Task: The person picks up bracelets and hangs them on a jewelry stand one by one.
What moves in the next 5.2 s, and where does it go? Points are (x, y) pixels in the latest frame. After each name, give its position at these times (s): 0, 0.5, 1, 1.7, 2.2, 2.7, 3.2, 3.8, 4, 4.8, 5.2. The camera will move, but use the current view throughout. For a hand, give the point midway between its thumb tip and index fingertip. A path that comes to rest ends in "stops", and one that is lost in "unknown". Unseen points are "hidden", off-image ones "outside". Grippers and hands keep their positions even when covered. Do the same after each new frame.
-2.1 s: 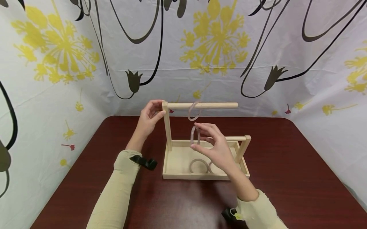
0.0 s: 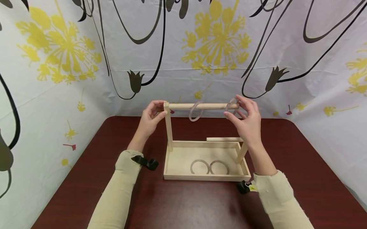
translucent pink bangle: (232, 107) (222, 109) (215, 111) stops
left hand: (169, 108) (169, 108) (169, 108) (169, 108) (169, 107) (169, 107) (169, 108) (171, 115) (177, 122) (201, 157) (203, 163)
right hand: (234, 104) (233, 105) (234, 106) (237, 107) (245, 115) (249, 127) (249, 136) (248, 142) stops

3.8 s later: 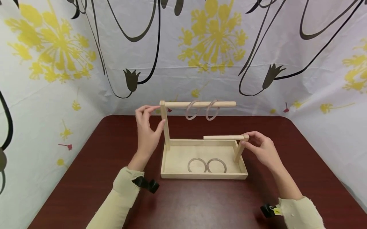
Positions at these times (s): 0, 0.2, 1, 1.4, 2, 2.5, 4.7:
translucent gray-mauve bangle: (197, 166) (197, 166) (197, 166) (197, 166) (197, 166) (198, 163) (202, 141)
left hand: (167, 113) (173, 121) (198, 155) (200, 162) (200, 166) (201, 163) (205, 141)

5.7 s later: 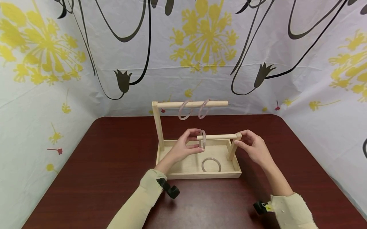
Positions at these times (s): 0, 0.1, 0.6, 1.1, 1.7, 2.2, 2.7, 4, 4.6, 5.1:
translucent gray-mauve bangle: (203, 140) (204, 140) (205, 140) (208, 140) (215, 141) stops
left hand: (205, 140) (206, 140) (208, 140) (211, 140) (217, 140) (217, 140) (212, 142) (211, 155) (213, 160) (213, 165)

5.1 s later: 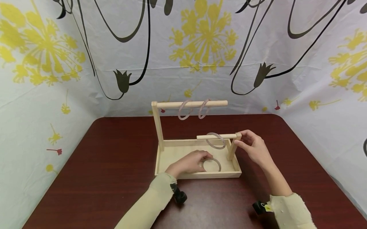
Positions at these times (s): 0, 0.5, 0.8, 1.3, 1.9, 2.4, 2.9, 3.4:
translucent gray-mauve bangle: (211, 165) (210, 165) (205, 161) (195, 150) (192, 142) (195, 141) (199, 141) (202, 142)
left hand: (213, 165) (212, 165) (208, 160) (196, 148) (195, 142) (199, 140) (203, 141) (205, 141)

